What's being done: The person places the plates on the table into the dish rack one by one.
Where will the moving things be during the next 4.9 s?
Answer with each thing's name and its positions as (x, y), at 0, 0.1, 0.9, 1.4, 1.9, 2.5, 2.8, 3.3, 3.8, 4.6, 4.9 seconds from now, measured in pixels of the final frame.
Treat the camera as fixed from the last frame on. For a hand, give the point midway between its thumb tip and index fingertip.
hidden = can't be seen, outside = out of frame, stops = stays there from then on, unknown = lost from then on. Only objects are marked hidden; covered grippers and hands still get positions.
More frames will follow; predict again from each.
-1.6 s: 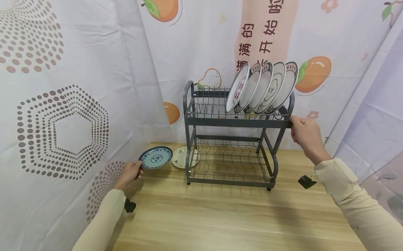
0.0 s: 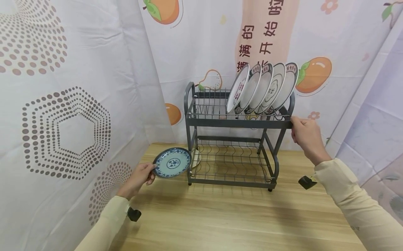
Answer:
blue patterned plate: (173, 162) (174, 163) (191, 168) (200, 171) (203, 173) (207, 176) (208, 177) (210, 178) (216, 172) (218, 172) (220, 168)
left hand: (152, 171) (153, 171) (171, 172) (178, 174) (182, 176) (185, 178) (186, 179) (188, 180) (182, 155) (183, 124) (185, 121)
right hand: (294, 127) (294, 127) (294, 126) (293, 127) (260, 156) (229, 178) (228, 183) (230, 183) (234, 178) (237, 176) (240, 172)

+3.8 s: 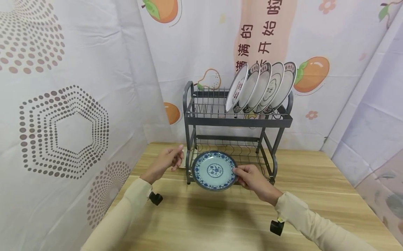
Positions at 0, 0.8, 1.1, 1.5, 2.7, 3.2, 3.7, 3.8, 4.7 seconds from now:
blue patterned plate: (215, 171) (217, 171) (219, 167) (221, 156) (224, 110) (226, 95) (230, 86) (231, 84) (221, 86)
left hand: (181, 154) (182, 124) (183, 121) stops
right hand: (232, 176) (235, 175) (238, 171) (243, 160) (247, 112) (251, 97) (252, 86) (251, 84) (231, 81)

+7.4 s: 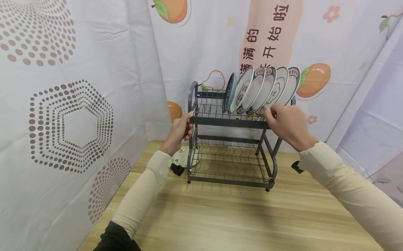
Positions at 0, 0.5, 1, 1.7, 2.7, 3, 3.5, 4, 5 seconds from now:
left hand: (189, 120) (189, 120) (189, 120) (189, 120) (176, 135) (172, 143) (171, 153) (172, 159) (171, 164)
right hand: (273, 114) (296, 120) (296, 125) stops

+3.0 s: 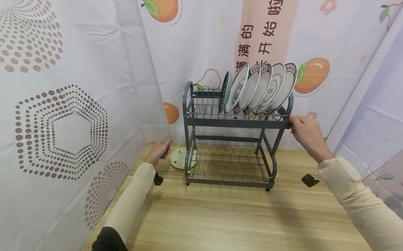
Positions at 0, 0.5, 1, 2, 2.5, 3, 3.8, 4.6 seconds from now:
small cream floral plate: (183, 158) (183, 158) (185, 157) (184, 157) (181, 156) (175, 152) (170, 151) (165, 153)
left hand: (169, 145) (169, 155) (170, 161) (170, 166) (168, 163) (162, 159) (155, 159) (149, 162)

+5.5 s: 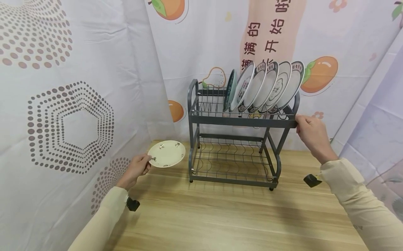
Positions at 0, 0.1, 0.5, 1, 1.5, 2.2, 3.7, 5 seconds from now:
small cream floral plate: (166, 153) (167, 154) (170, 158) (177, 162) (186, 167) (194, 170) (209, 180) (224, 170)
left hand: (148, 161) (148, 162) (150, 165) (156, 168) (166, 171) (174, 174) (189, 181) (187, 124)
right hand: (299, 124) (299, 124) (299, 124) (300, 124) (299, 124) (295, 136) (229, 188) (242, 176)

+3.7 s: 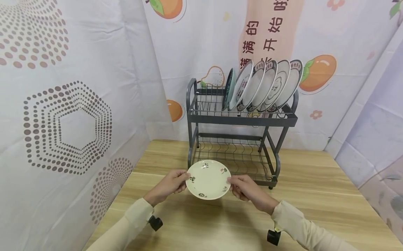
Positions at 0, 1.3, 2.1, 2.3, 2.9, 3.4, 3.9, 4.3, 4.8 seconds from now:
small cream floral plate: (208, 179) (223, 169) (224, 164) (224, 157) (225, 131) (226, 103) (229, 80) (225, 75) (217, 78)
left hand: (188, 181) (186, 123) (187, 118) stops
right hand: (228, 187) (241, 175) (244, 167) (246, 160) (251, 133) (253, 105) (255, 80) (243, 73) (228, 73)

